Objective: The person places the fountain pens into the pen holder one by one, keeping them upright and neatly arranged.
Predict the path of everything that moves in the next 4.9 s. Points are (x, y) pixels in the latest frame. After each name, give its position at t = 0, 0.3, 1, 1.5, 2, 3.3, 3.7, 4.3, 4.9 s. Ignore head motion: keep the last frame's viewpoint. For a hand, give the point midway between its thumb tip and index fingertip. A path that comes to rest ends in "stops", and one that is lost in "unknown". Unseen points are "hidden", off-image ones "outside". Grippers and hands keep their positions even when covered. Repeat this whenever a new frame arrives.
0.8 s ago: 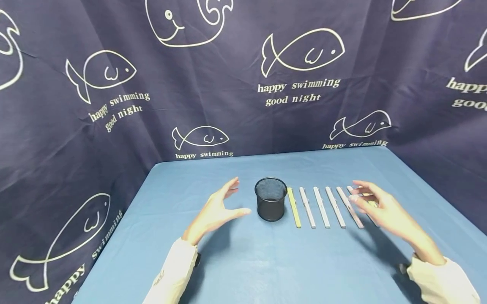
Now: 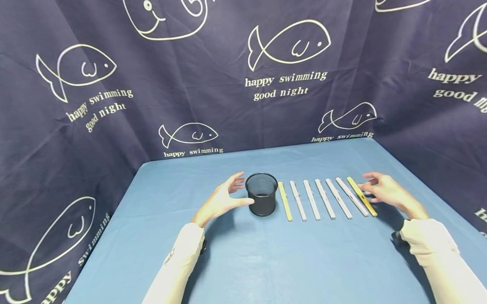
yellow fountain pen: (362, 197) (362, 197) (361, 197) (362, 195) (363, 192) (314, 177) (301, 174) (286, 169) (278, 163)
right hand: (366, 182) (364, 183) (358, 183) (359, 183) (362, 177) (317, 160) (305, 157) (292, 152) (286, 147)

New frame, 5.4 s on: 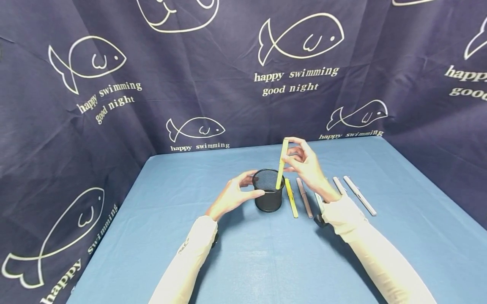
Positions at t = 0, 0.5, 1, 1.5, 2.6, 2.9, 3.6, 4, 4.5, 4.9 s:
yellow fountain pen: (282, 164) (280, 169) (269, 186) stops
right hand: (289, 148) (286, 153) (286, 154) (294, 154) (332, 155) (342, 156) (356, 162) (359, 166) (363, 169) (364, 172)

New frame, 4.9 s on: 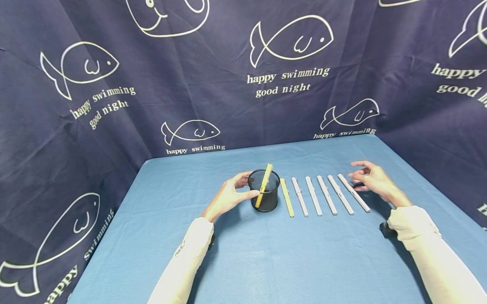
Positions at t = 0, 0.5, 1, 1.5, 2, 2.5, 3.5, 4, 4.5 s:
pale lilac fountain pen: (354, 193) (353, 193) (353, 193) (352, 193) (351, 193) (351, 193) (353, 190) (347, 178) (336, 169)
right hand: (356, 170) (355, 175) (355, 177) (354, 179) (352, 180) (352, 180) (355, 176) (350, 164) (339, 154)

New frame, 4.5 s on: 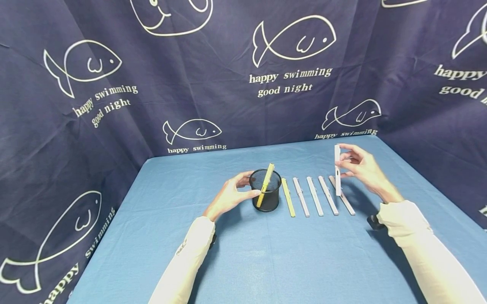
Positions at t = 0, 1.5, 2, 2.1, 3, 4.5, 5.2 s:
pale lilac fountain pen: (338, 170) (295, 163) (286, 161) (286, 161) (277, 166) (268, 186) (268, 186)
right hand: (341, 155) (301, 146) (294, 144) (293, 144) (285, 149) (305, 155) (319, 157)

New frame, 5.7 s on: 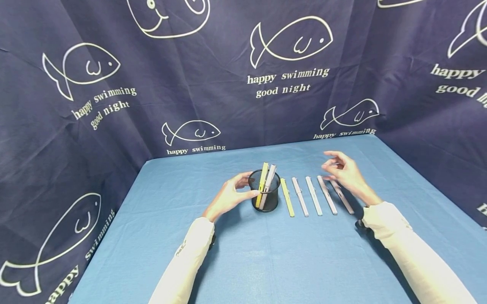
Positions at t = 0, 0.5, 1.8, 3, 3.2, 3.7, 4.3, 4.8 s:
right hand: (328, 160) (333, 164) (343, 173) (340, 179) stops

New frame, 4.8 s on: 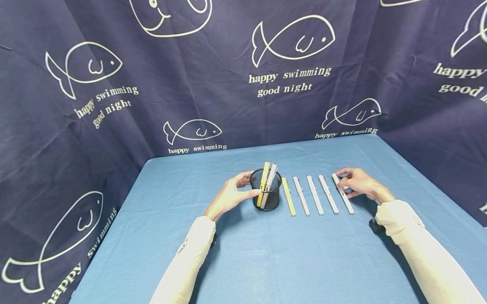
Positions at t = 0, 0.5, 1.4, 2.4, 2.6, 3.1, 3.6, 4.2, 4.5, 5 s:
pale lilac fountain pen: (342, 193) (343, 190) (330, 175) (302, 164) (297, 162) (288, 159) (282, 159) (271, 186) stops
right hand: (342, 181) (343, 177) (331, 159) (307, 147) (303, 145) (295, 143) (290, 142) (289, 147) (294, 149) (300, 151)

